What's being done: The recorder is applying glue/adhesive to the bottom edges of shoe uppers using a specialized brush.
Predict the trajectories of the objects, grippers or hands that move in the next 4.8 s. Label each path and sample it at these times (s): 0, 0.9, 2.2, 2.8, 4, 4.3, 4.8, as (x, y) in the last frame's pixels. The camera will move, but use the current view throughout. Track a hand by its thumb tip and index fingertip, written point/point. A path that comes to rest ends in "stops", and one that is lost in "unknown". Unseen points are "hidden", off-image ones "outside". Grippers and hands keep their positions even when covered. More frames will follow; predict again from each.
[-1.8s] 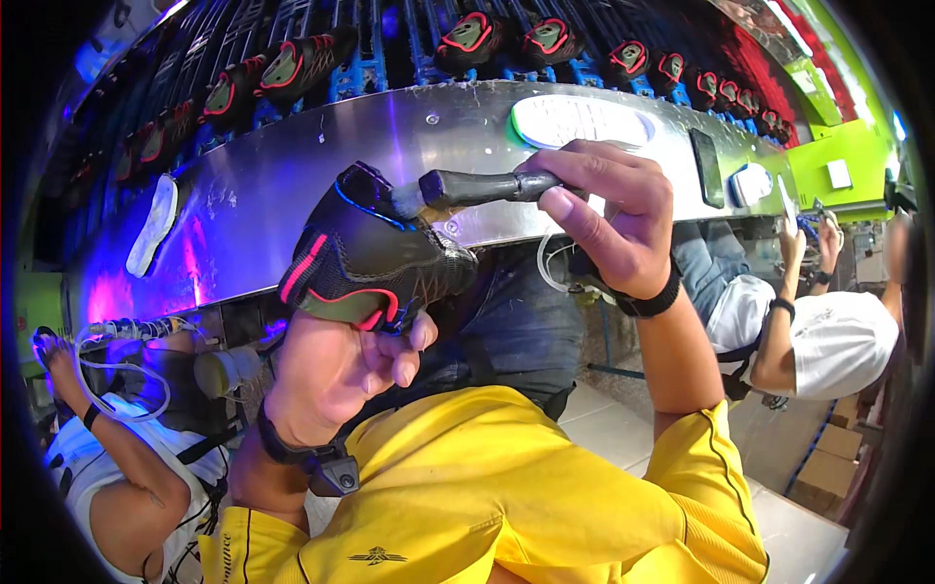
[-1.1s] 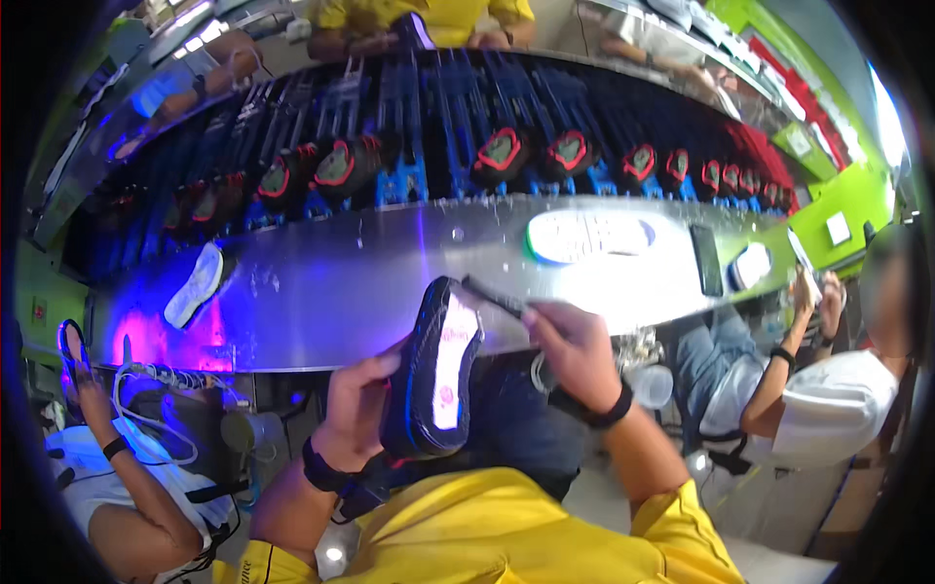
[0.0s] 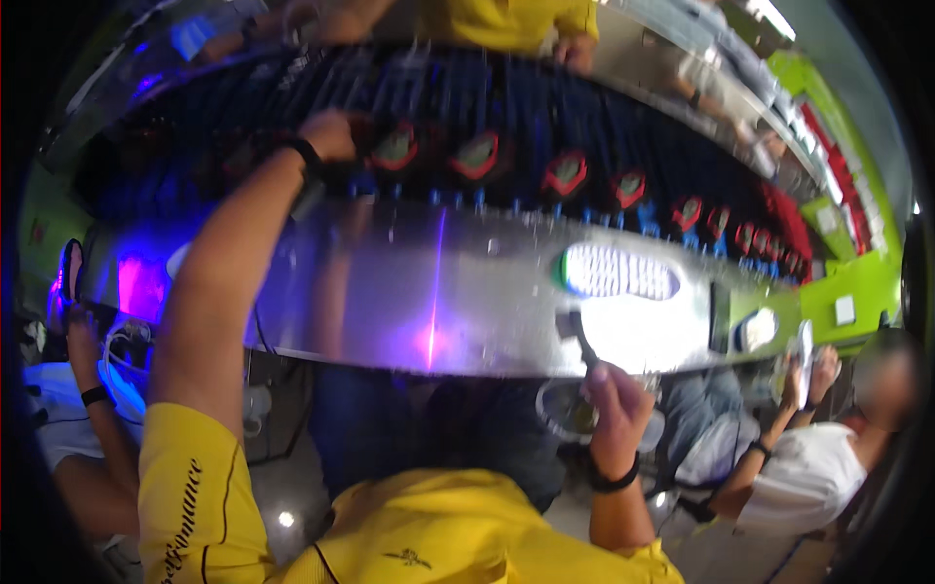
black-handled glue brush: (586, 345) (578, 363) (450, 341) (428, 391) (501, 392) (487, 349) (443, 317)
black shoe upper with red trim: (339, 142) (462, 365) (365, 386) (365, 390) (419, 357) (416, 322) (381, 273)
left hand: (365, 151)/(374, 124) (426, 391)/(462, 347) (381, 403)/(365, 366) (381, 402)/(363, 372) (413, 379)/(412, 306) (400, 350)/(403, 280) (383, 321)/(380, 248)
right hand: (596, 370)/(585, 376) (587, 391)/(578, 380) (465, 363)/(466, 361) (450, 413)/(444, 407) (521, 425)/(523, 402) (517, 378)/(516, 352) (455, 340)/(456, 323)

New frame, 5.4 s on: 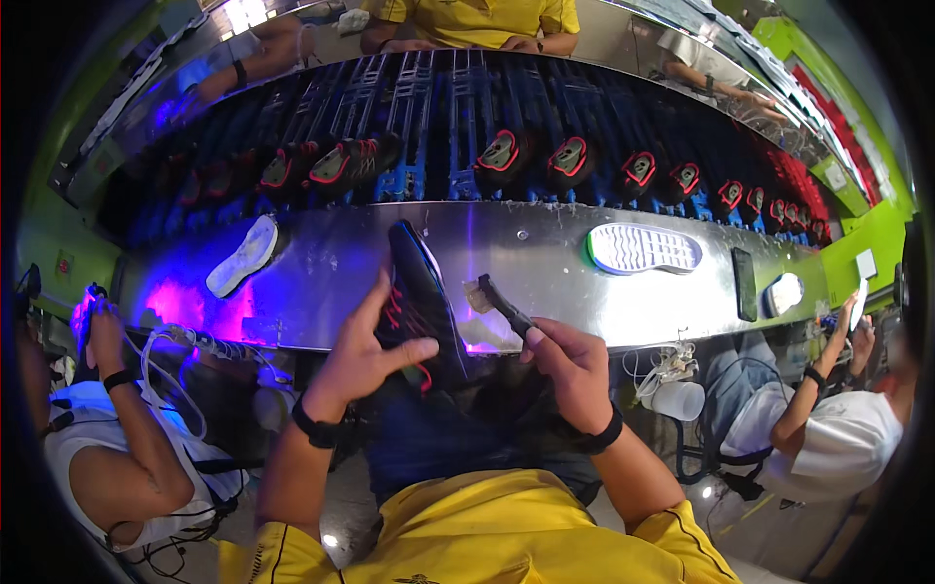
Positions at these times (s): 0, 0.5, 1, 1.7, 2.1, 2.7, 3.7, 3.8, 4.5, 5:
black-handled glue brush: (508, 311) (520, 304) (517, 365) (520, 353) (535, 368) (546, 312) (539, 322) (534, 322) (538, 300) (569, 305)
black shoe upper with red trim: (424, 307) (453, 354) (448, 344) (440, 328) (430, 314) (451, 327) (436, 327) (434, 325) (447, 266) (465, 147)
left hand: (433, 351)/(393, 259) (462, 421)/(433, 304) (451, 397)/(429, 291) (444, 356)/(437, 275) (427, 313)/(424, 254) (431, 318)/(421, 282) (426, 335)/(461, 364) (419, 332)/(458, 362) (411, 261)/(441, 243) (469, 169)/(472, 138)
right hand: (528, 336)/(518, 327) (552, 333)/(546, 318) (544, 389)/(541, 368) (550, 376)/(547, 356) (565, 389)/(563, 369) (600, 329)/(597, 299) (564, 333)/(561, 313) (561, 335)/(558, 318) (557, 318)/(560, 310) (584, 328)/(579, 329)

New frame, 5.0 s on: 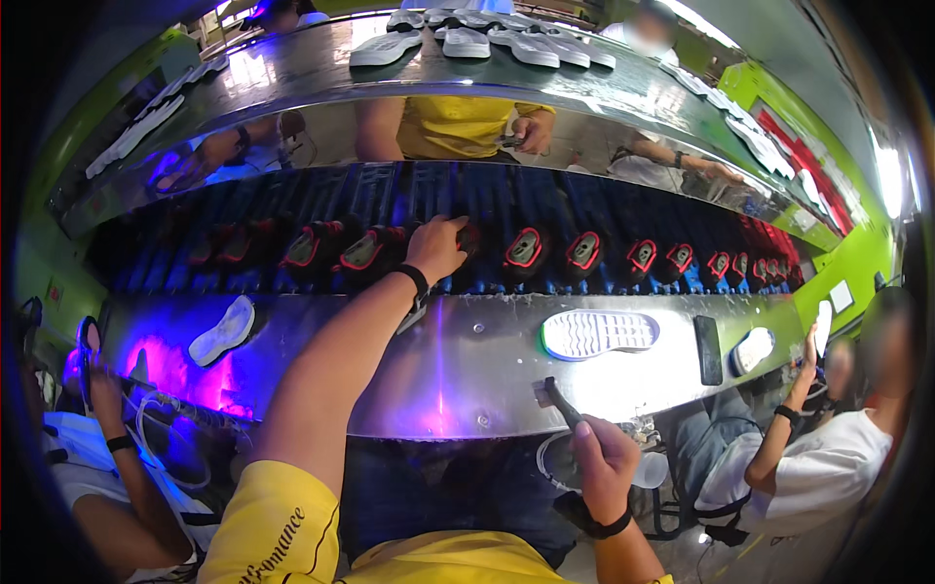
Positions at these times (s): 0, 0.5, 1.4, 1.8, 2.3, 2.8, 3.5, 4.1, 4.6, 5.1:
black-handled glue brush: (564, 406) (564, 416) (568, 428) (555, 418) (471, 412) (427, 409) (418, 446) (440, 474) (464, 432) (419, 387)
black shoe upper with red trim: (462, 239) (460, 276) stops
black shoe upper with red trim: (310, 245) (319, 245) (447, 461) (408, 450) (361, 424) (366, 459) (364, 460) (375, 448) (397, 417) (360, 380)
left hand: (459, 253)/(464, 219) (328, 256)/(325, 234) (425, 490)/(433, 441) (381, 461)/(393, 412) (382, 440)/(350, 387) (381, 471)/(362, 445) (377, 468)/(357, 441) (394, 456)/(372, 412) (392, 434)/(386, 376) (366, 403)/(362, 351)
right hand: (578, 429)/(573, 427) (579, 433)/(569, 438) (580, 448)/(570, 440) (568, 445)/(560, 436) (486, 439)/(486, 432) (443, 427)/(446, 423) (442, 466)/(439, 462) (459, 495)/(454, 480) (493, 453)/(489, 428) (436, 407)/(434, 387)

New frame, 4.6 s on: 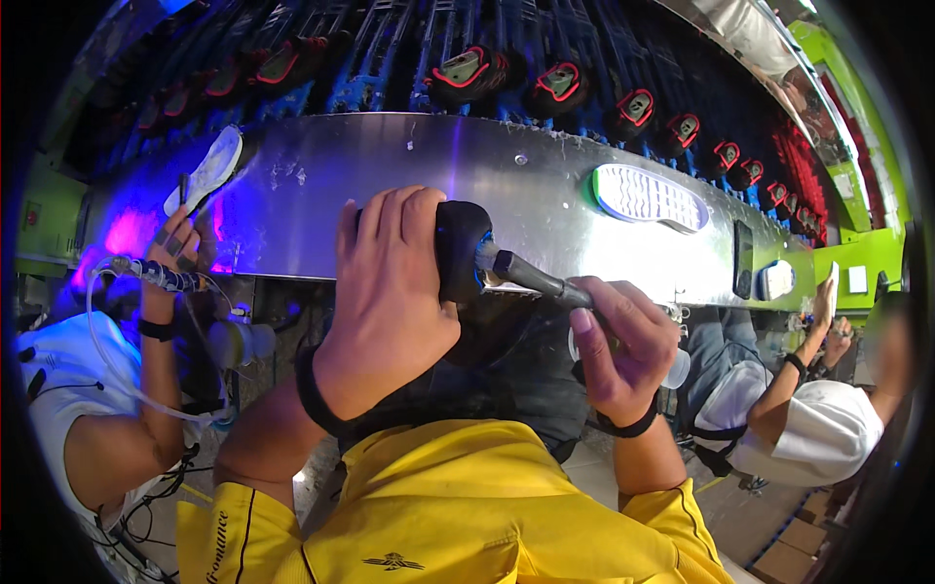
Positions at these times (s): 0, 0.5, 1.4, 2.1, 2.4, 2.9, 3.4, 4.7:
black-handled glue brush: (541, 282) (477, 216) (478, 221) (475, 284) (475, 265) (488, 289) (503, 234) (473, 230)
black shoe upper with red trim: (456, 251) (404, 198) (391, 248) (396, 268) (396, 264) (381, 235) (397, 245) (384, 274)
left hand: (432, 279)/(442, 192) (399, 236)/(403, 163) (394, 315)/(361, 190) (392, 325)/(374, 200) (395, 311)/(383, 198) (366, 233)/(375, 170) (352, 199)/(379, 214) (355, 247)/(417, 273)
right hand: (574, 315)/(576, 280) (499, 246)/(496, 219) (504, 255)/(498, 241) (511, 310)/(512, 287) (513, 294)/(515, 273) (527, 311)/(524, 288) (559, 265)/(560, 231) (503, 245)/(504, 232)

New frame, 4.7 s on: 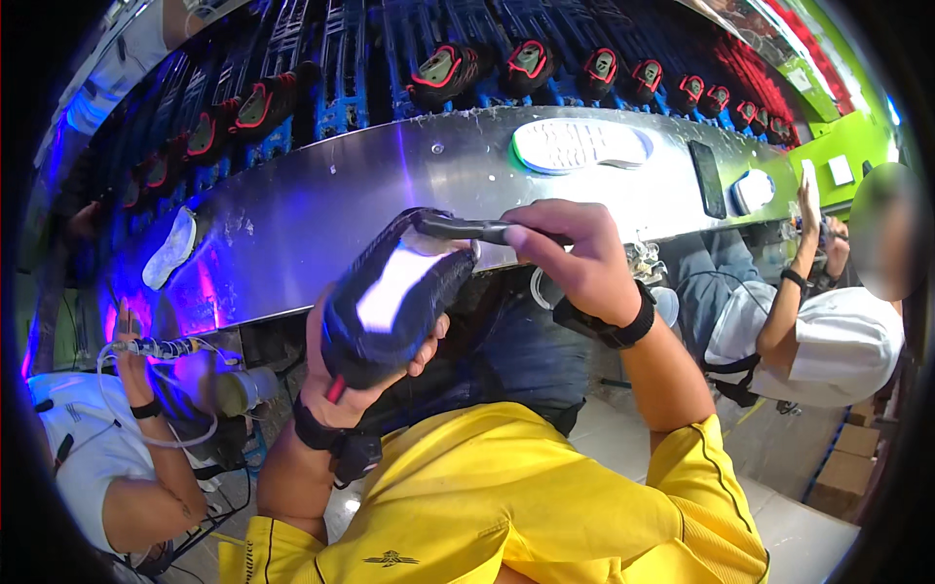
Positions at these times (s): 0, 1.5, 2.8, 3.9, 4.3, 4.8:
black-handled glue brush: (475, 229) (550, 216) (529, 241) (409, 248) (378, 251) (380, 262)
black shoe upper with red trim: (392, 299) (366, 81) stops
black shoe upper with red trim: (209, 131) (221, 105) (407, 371) (277, 309) (267, 335) (279, 335)
left hand: (352, 280)/(427, 289) (256, 96)/(245, 82) (416, 375)/(430, 321) (335, 315)/(288, 260) (343, 336)/(307, 306) (345, 336)/(312, 313)
right hand: (512, 237)/(506, 222) (569, 234)/(557, 235) (548, 270)/(540, 260) (432, 269)/(434, 262) (398, 265)/(403, 260) (402, 277)/(407, 271)

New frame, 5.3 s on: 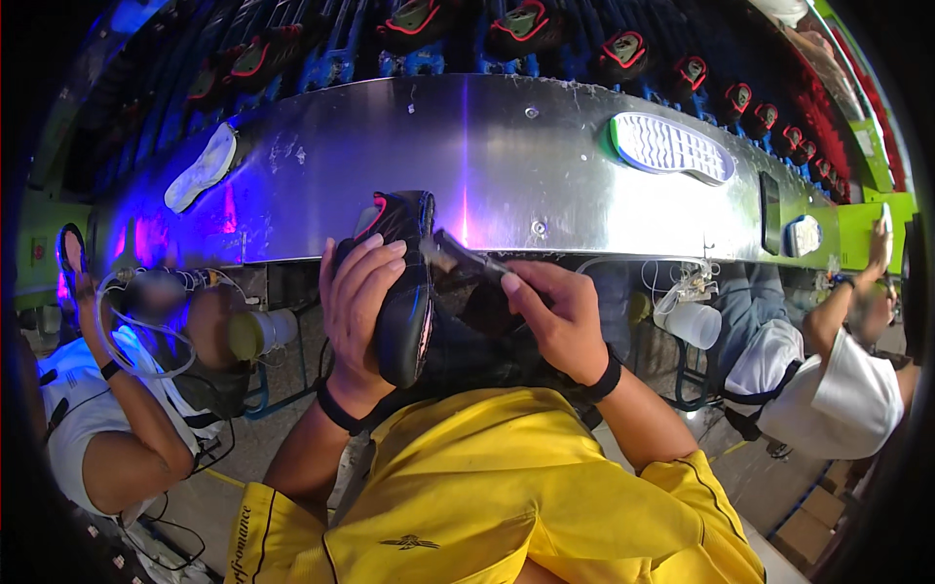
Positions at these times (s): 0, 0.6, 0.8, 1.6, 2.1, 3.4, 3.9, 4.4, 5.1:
black-handled glue brush: (475, 263) (496, 294) (509, 297) (535, 201) (489, 182) (506, 214) (519, 257) (537, 197) (546, 189)
black shoe upper with red trim: (400, 286) (410, 280) (424, 270) (445, 184) (405, 141) (424, 248) (400, 211) (418, 217) (415, 219)
left hand: (422, 300)/(394, 262) (432, 288)/(408, 237) (441, 280)/(423, 214) (429, 223)/(432, 141) (410, 201)/(397, 119) (418, 283)/(389, 166) (380, 213)/(369, 141) (360, 174)/(399, 184) (390, 225)/(446, 250)
right hand: (502, 286)/(497, 276) (523, 318)/(521, 304) (534, 327)/(528, 310) (572, 233)/(567, 200) (508, 208)/(505, 187) (551, 245)/(551, 225) (564, 287)/(558, 266) (603, 229)/(601, 191) (590, 211)/(589, 171)

